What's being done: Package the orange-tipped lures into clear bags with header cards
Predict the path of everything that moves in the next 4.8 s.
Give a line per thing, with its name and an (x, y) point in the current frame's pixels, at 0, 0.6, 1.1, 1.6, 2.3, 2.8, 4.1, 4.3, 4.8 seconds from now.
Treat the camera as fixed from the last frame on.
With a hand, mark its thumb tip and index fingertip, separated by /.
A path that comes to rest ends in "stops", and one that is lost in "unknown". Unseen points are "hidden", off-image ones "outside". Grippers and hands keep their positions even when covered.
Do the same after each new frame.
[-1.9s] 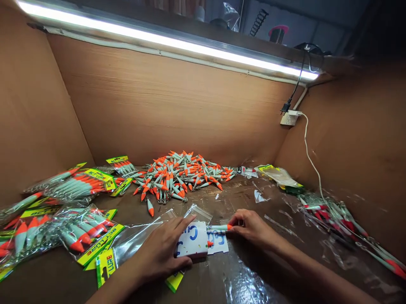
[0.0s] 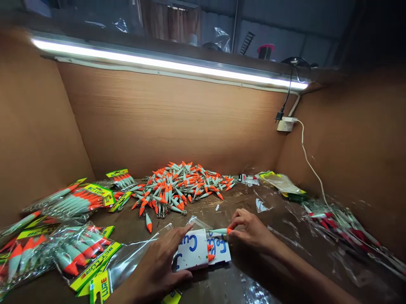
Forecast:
white cardboard sleeve with blue lettering: (200, 250) (206, 257) (203, 261) (203, 257) (205, 252) (204, 253) (204, 248) (208, 248) (211, 251)
orange-tipped lure: (221, 231) (215, 250) stops
orange-tipped lure: hidden hidden (197, 177) (217, 197) (217, 242) stops
orange-tipped lure: hidden hidden hidden hidden hidden (214, 182) (231, 206) (230, 223) (221, 236)
left hand: (184, 271)/(195, 224) (183, 280)/(198, 231) (187, 290)/(198, 233) (186, 289)/(196, 231) (190, 276)/(199, 225) (186, 281)/(196, 226) (186, 271)/(193, 221) (193, 271)/(196, 221) (198, 276)/(202, 225)
right hand: (229, 232)/(230, 233) (225, 204)/(221, 204) (197, 186)/(197, 186) (223, 202)/(219, 202) (216, 242)/(219, 244) (212, 183)/(213, 186) (234, 213)/(232, 211) (240, 224)/(237, 225) (227, 236)/(228, 236)

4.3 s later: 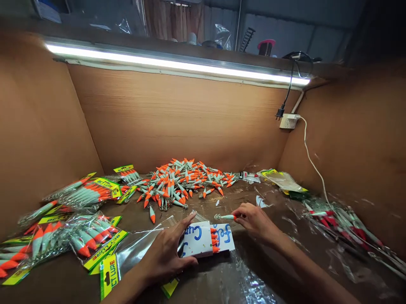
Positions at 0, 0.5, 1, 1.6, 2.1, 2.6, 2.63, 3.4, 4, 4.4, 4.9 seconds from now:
white cardboard sleeve with blue lettering: (206, 239) (208, 242) (208, 249) (226, 256) (229, 254) (232, 253) (232, 253) (245, 237) (256, 238) (236, 230) (224, 244)
clear bag with yellow header card: (194, 219) (194, 219) (194, 219) (187, 248) (184, 245) (197, 246) (198, 246) (188, 234) (190, 236) (190, 242) (196, 245)
orange-tipped lure: (216, 249) (216, 249) (220, 260) hidden hidden hidden hidden hidden hidden (232, 241) (218, 257)
orange-tipped lure: (214, 242) (214, 242) (220, 252) hidden hidden hidden hidden hidden hidden (233, 235) (221, 250)
orange-tipped lure: (214, 236) (214, 236) (219, 246) hidden hidden hidden hidden hidden hidden (233, 230) (221, 244)
orange-tipped lure: (213, 231) (213, 231) (218, 240) hidden hidden hidden hidden hidden hidden (233, 225) (221, 238)
orange-tipped lure: (227, 217) (219, 229) (218, 234) hidden hidden hidden hidden hidden hidden (232, 219) (220, 232)
left hand: (191, 259)/(194, 214) (196, 264)/(200, 218) (197, 275)/(206, 236) (184, 249)/(177, 233) (185, 231)/(179, 243) (200, 245)/(196, 242) (200, 245)/(197, 239) (182, 236)/(175, 242) (186, 237)/(177, 246) (186, 244)/(180, 251) (195, 240)/(195, 224)
right hand: (237, 218)/(234, 220) (224, 229)/(225, 230) (220, 233)/(221, 235) (245, 252)/(219, 238) (222, 239)/(215, 220) (222, 228)/(222, 227) (223, 227)/(223, 227) (243, 257)/(234, 247) (257, 252)/(258, 226) (255, 241)/(239, 215) (244, 258)/(228, 218)

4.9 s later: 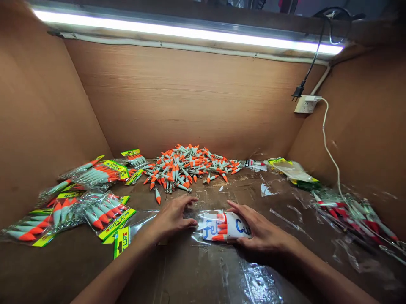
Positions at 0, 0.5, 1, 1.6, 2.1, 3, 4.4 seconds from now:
white cardboard sleeve with blue lettering: (225, 226) (229, 225) (231, 231) (226, 227) (241, 224) (178, 157) (173, 188)
clear bag with yellow header card: (198, 225) (184, 224) (189, 223) (193, 225) (200, 216) (169, 230) (169, 230)
left hand: (197, 221)/(198, 206) (216, 234)/(213, 230) (223, 244)/(221, 232) (216, 255)/(216, 210) (242, 248)/(241, 213) (196, 172)/(194, 159) (172, 202)/(166, 177)
right hand: (245, 241)/(231, 203) (239, 242)/(231, 201) (235, 247)/(223, 223) (234, 250)/(229, 226) (237, 245)/(239, 202) (248, 215)/(249, 189) outside

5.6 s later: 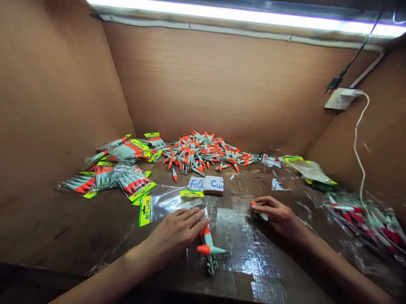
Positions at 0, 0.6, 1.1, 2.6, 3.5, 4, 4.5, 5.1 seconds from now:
white cardboard sleeve with blue lettering: (207, 184) (207, 184) (207, 184) (202, 164) (205, 188) (205, 191) (208, 187) (209, 190)
clear bag with yellow header card: (193, 207) (192, 221) (186, 218) (170, 193) stops
orange-tipped lure: hidden (212, 247) (212, 247) (219, 205) (230, 178) (216, 200) stops
orange-tipped lure: hidden (222, 218) (222, 218) (222, 218) (222, 218) (222, 218) (218, 217) (220, 179)
orange-tipped lure: (211, 250) (226, 232) (251, 216) stops
orange-tipped lure: (260, 205) (253, 209) (256, 202) (252, 195) stops
left hand: (195, 232)/(211, 223) (190, 247)/(205, 242) (205, 232)/(214, 223) (208, 179)/(209, 170) (201, 205)/(203, 177) (206, 211)/(210, 181) (205, 203)/(205, 176) (206, 208)/(206, 180)
right hand: (264, 213)/(252, 208) (240, 232)/(237, 234) (266, 207)/(264, 207) (213, 203)/(217, 200) (238, 178)/(237, 177) (220, 198)/(219, 197) (224, 219)/(221, 216) (234, 182)/(235, 183)

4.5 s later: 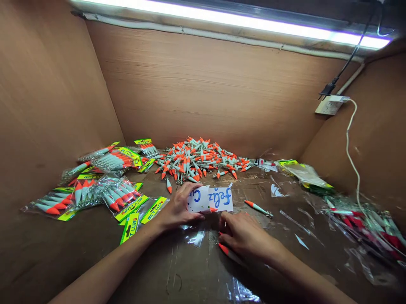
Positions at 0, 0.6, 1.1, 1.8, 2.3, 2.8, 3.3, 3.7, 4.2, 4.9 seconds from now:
white cardboard sleeve with blue lettering: (209, 199) (210, 203) (206, 206) (212, 206) (207, 209) (211, 204) (209, 206) (210, 210) (213, 214) (213, 216)
orange-tipped lure: (213, 210) (214, 213) (216, 216) (216, 216) (218, 222) (215, 214) (215, 215) (220, 222) (219, 224) (220, 226)
orange-tipped lure: (223, 237) (225, 195) (215, 211) (217, 211) (218, 218) (217, 209) (216, 211) (221, 217) (220, 219) (220, 221)
orange-tipped lure: (232, 255) (232, 255) (232, 255) (234, 198) (219, 212) (215, 204) (214, 206) (219, 211) (219, 214) (220, 216)
orange-tipped lure: (255, 228) (255, 228) (255, 228) (255, 228) (251, 223) (247, 218) (224, 195) (220, 204) (220, 209) (220, 212)
orange-tipped lure: (256, 207) (256, 207) (256, 207) (256, 207) (256, 207) (256, 207) (256, 207) (256, 207) (256, 204) (228, 202)
left hand: (205, 218)/(204, 187) (206, 223)/(206, 191) (207, 225)/(208, 193) (207, 225)/(207, 193) (209, 229)/(209, 197) (206, 220)/(205, 191) (207, 224)/(205, 193) (210, 230)/(210, 197) (208, 231)/(211, 200) (207, 229)/(211, 199)
right hand: (227, 235)/(224, 231) (237, 193)/(237, 194) (223, 208)/(220, 209) (239, 196)/(236, 194) (220, 209)/(218, 211) (248, 219)/(241, 208) (236, 193)/(236, 194) (227, 205)/(225, 205) (243, 200)/(241, 196) (231, 201)/(232, 199)

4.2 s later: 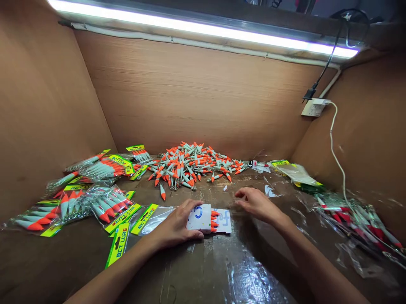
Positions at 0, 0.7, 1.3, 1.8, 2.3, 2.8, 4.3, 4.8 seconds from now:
white cardboard sleeve with blue lettering: (207, 220) (207, 221) (205, 220) (230, 222) (234, 213) (241, 225) (238, 249) (234, 247)
clear bag with yellow header card: (159, 221) (159, 221) (159, 221) (173, 232) (169, 219) (190, 229) (196, 219) (195, 219)
orange-tipped lure: (213, 230) (214, 232) (214, 232) (220, 232) (227, 232) (234, 232) (222, 251) hidden
orange-tipped lure: (214, 225) (215, 227) (215, 227) (221, 227) (227, 227) (235, 227) (224, 245) hidden
orange-tipped lure: (213, 220) (214, 222) (214, 222) (221, 222) (228, 222) (236, 223) (226, 240) hidden
orange-tipped lure: (214, 214) (214, 217) (214, 217) (220, 217) (227, 217) (235, 218) (228, 234) hidden
orange-tipped lure: (249, 207) (221, 206) (213, 210) (219, 211) (226, 212) (233, 213) (230, 227) hidden
left hand: (203, 237)/(205, 205) (201, 235)/(205, 204) (201, 238)/(204, 202) (176, 236)/(178, 216) (181, 202)/(178, 197) (199, 224)/(205, 226) (218, 239)/(213, 238) (227, 266)/(220, 239)
right hand: (237, 203)/(235, 199) (225, 205)/(226, 203) (216, 209)/(209, 205) (241, 223)/(221, 221) (238, 226)/(239, 198) (256, 244)/(247, 216) (246, 272)/(238, 229) (237, 266)/(230, 232)

